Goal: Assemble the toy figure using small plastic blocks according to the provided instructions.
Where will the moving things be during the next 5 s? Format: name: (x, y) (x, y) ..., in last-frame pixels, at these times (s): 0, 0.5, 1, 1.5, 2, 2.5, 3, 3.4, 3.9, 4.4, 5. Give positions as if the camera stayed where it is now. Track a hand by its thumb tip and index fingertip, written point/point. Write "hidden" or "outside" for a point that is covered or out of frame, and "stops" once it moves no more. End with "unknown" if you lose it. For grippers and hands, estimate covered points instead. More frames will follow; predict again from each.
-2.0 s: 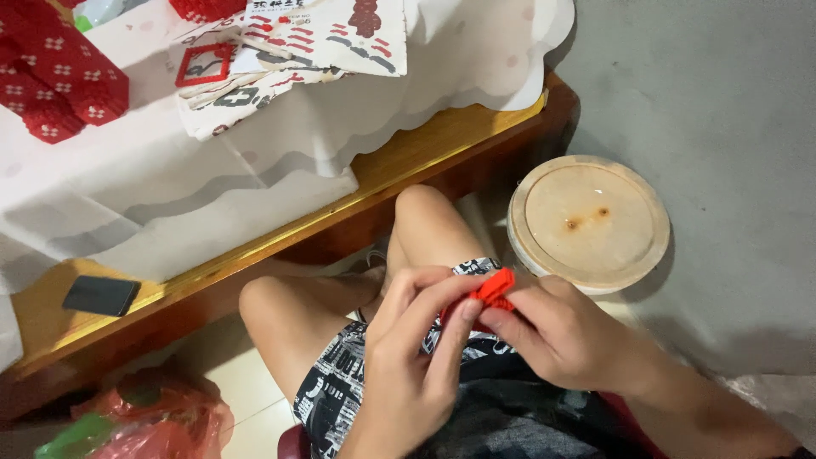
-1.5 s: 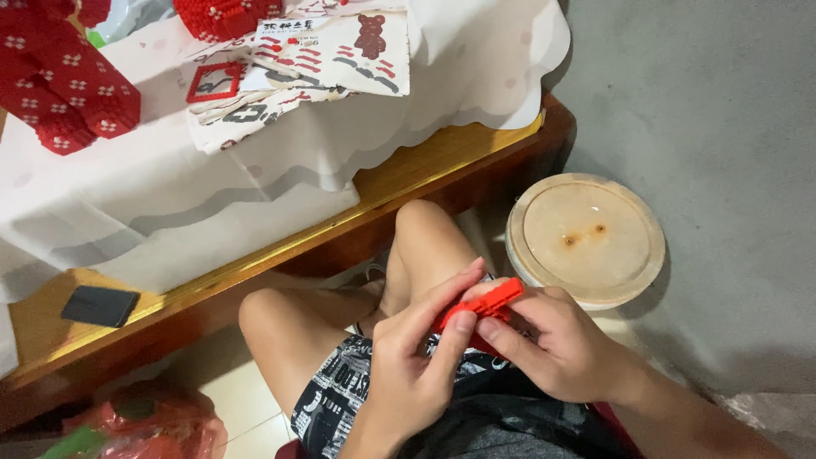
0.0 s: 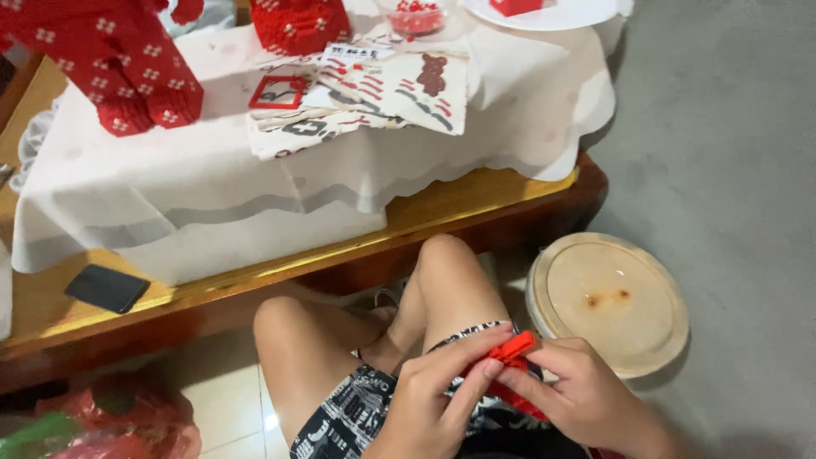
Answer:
red block panel assembly: (513, 363) (386, 309) (281, 247) (279, 238) (391, 263) (489, 335) (531, 359) (542, 378) (541, 384) (547, 390) (547, 389)
left hand: (494, 363)/(507, 333) (358, 296)/(387, 280) (251, 237)/(282, 237) (265, 230)/(280, 221) (382, 260)/(386, 243) (483, 331)/(490, 310) (519, 351)/(522, 328) (526, 366)/(533, 339) (530, 376)/(539, 346) (536, 381)/(543, 351) (535, 381)/(542, 350)
right hand: (502, 373)/(499, 373) (395, 304)/(394, 316) (349, 96)/(348, 93) (332, 63)/(335, 64) (416, 218)/(407, 207) (500, 300)/(494, 280) (550, 326)/(529, 307) (551, 344)/(530, 334) (547, 354)/(528, 346) (558, 358)/(533, 351) (556, 360)/(536, 358)

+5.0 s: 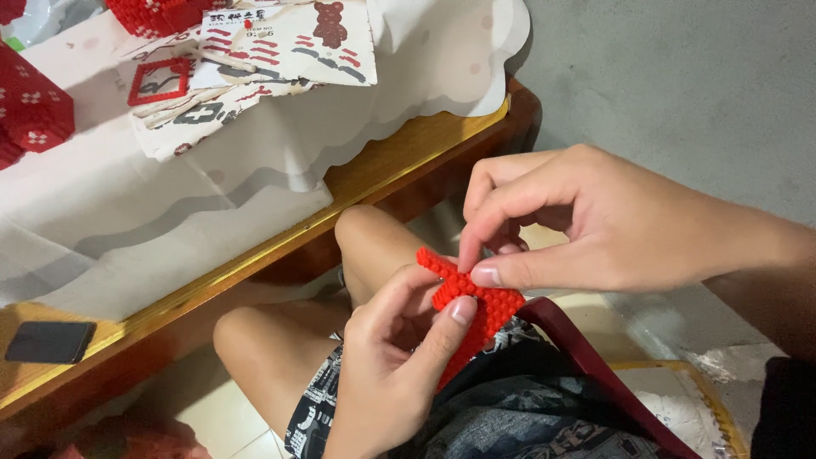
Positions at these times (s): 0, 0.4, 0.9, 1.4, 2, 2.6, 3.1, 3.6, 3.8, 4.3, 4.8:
right hand: (477, 279)/(460, 283) (474, 280)/(463, 280) (478, 280)/(461, 278) (477, 275)/(462, 278) (479, 277)/(462, 282) (480, 278)/(460, 283) (476, 282)/(466, 280) (479, 282)/(475, 286) (479, 282)/(476, 289) (474, 278)/(491, 292) (480, 269)/(491, 284)

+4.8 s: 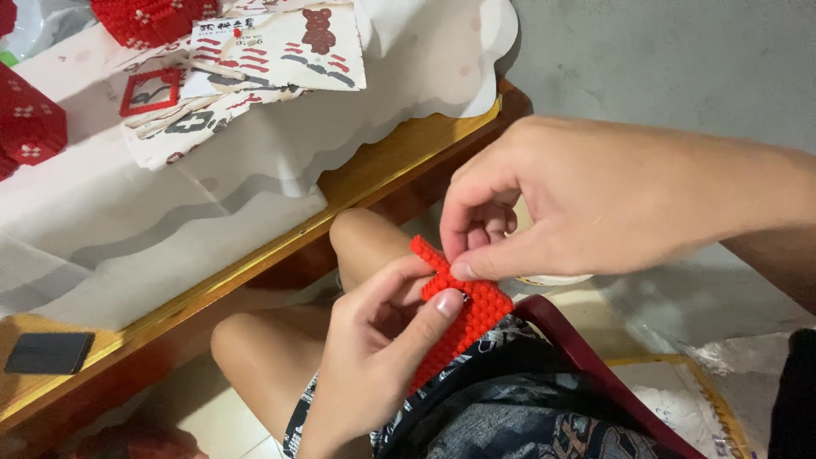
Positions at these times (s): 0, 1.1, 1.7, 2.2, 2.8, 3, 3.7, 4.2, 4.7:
red block panel assembly: (462, 312) (460, 333) (458, 341) (453, 337) (456, 361) (455, 355) (465, 337) (466, 332) (468, 331)
left hand: (456, 298)/(460, 282) (467, 309)/(459, 304) (459, 331)/(448, 315) (457, 352)/(455, 318) (463, 358)/(467, 325) (461, 355)/(472, 318) (457, 350)/(475, 297) (463, 341)/(474, 292) (474, 336)/(477, 300)
right hand: (462, 267)/(474, 280) (457, 293)/(465, 298) (446, 311)/(452, 313) (477, 373)/(444, 296) (476, 366)/(454, 317) (471, 352)/(456, 313) (485, 341)/(490, 324) (484, 330)/(491, 311) (488, 334)/(497, 320)

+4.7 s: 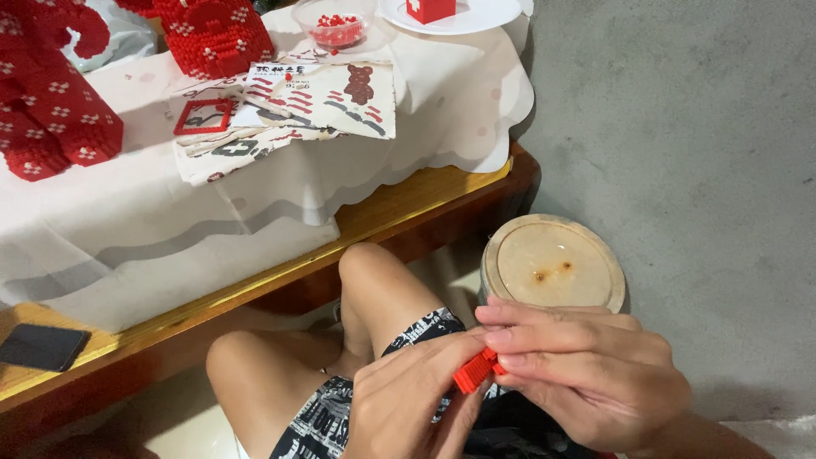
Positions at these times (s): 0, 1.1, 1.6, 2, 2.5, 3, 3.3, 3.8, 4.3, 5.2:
red block panel assembly: (478, 368) (478, 379) (481, 391) (482, 397) (483, 398) (483, 392) (482, 386) stops
left hand: (484, 374)/(489, 341) (481, 374)/(493, 360) (484, 394)/(493, 376) (483, 398)/(503, 391) (483, 397)/(514, 385) (490, 392)/(513, 387) (492, 386)/(508, 382) stops
right hand: (495, 374)/(504, 362) (505, 360)/(505, 340) (513, 387)/(514, 367) (535, 376)/(523, 368) (528, 369)/(520, 365) (520, 378)/(515, 368) (518, 374)/(512, 366) (519, 369)/(512, 362) (517, 372)/(510, 367) (524, 394)/(504, 382)

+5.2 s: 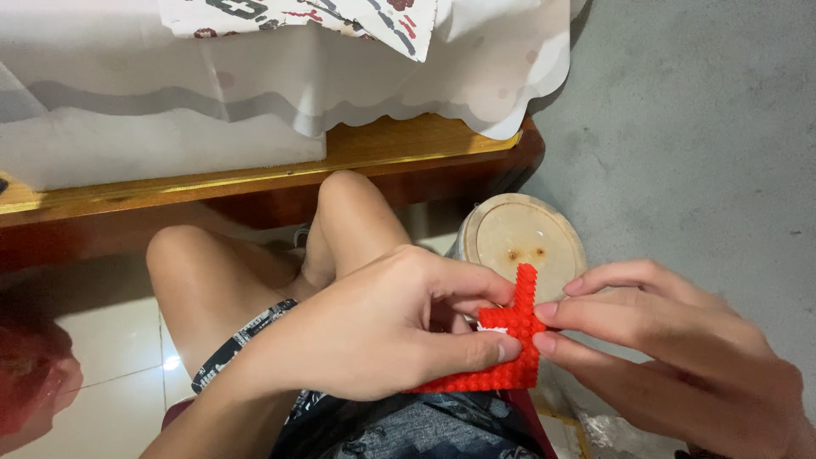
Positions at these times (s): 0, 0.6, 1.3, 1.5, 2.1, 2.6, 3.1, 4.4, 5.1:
red block panel assembly: (505, 344) (507, 345) (514, 343) (515, 345) (518, 348) (521, 350) (524, 347) (529, 321) (540, 314)
left hand: (520, 350)/(534, 350) (522, 347)/(537, 351) (529, 347)/(539, 348) (530, 352)/(536, 350) (531, 357)/(534, 358) (531, 360)/(547, 354) (531, 359)/(547, 355) (532, 344)/(521, 355) (518, 337)/(483, 345)
right hand: (562, 368)/(534, 349) (577, 383)/(536, 343) (571, 386)/(561, 352) (574, 378)/(568, 357) (589, 374)/(565, 352) (574, 362)/(569, 343) (604, 358)/(560, 340) (612, 352)/(554, 322) (546, 336)/(557, 320)

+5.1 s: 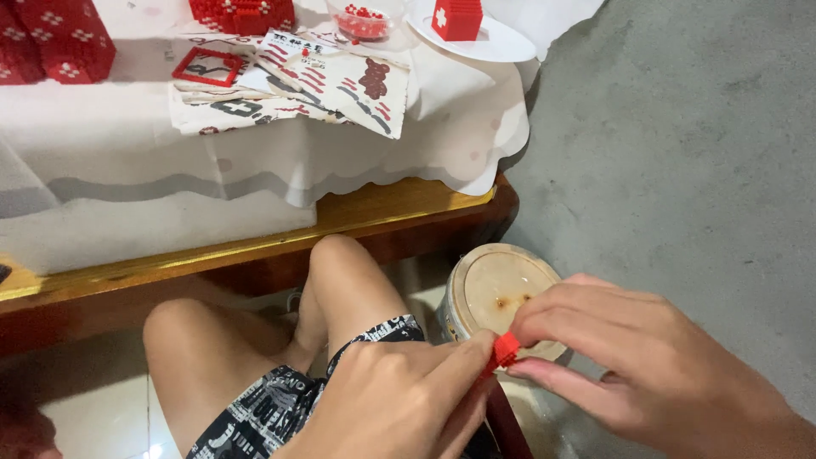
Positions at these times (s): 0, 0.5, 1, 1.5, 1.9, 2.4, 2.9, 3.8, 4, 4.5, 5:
red block panel assembly: (504, 352) (494, 349) (484, 353) (486, 382) (498, 401) (485, 401) (462, 379) (444, 427) (443, 410) (425, 382) (297, 278)
left hand: (487, 375)/(458, 385) (478, 369)/(486, 336) (474, 368)/(476, 347) (488, 388)/(499, 355) (502, 404)/(507, 369) (493, 407)/(496, 367) (456, 390)/(467, 356) (433, 425)/(444, 401) (424, 418)/(437, 376) (418, 397)/(412, 341) (258, 271)/(272, 260)
right hand: (510, 371)/(519, 356) (507, 357)/(513, 366) (507, 363)/(507, 366) (506, 405)/(508, 364) (509, 416)/(507, 365) (499, 414)/(497, 364) (470, 410)/(487, 353) outside/(440, 394) (454, 444)/(434, 389) (442, 401)/(411, 370) (279, 270)/(267, 271)

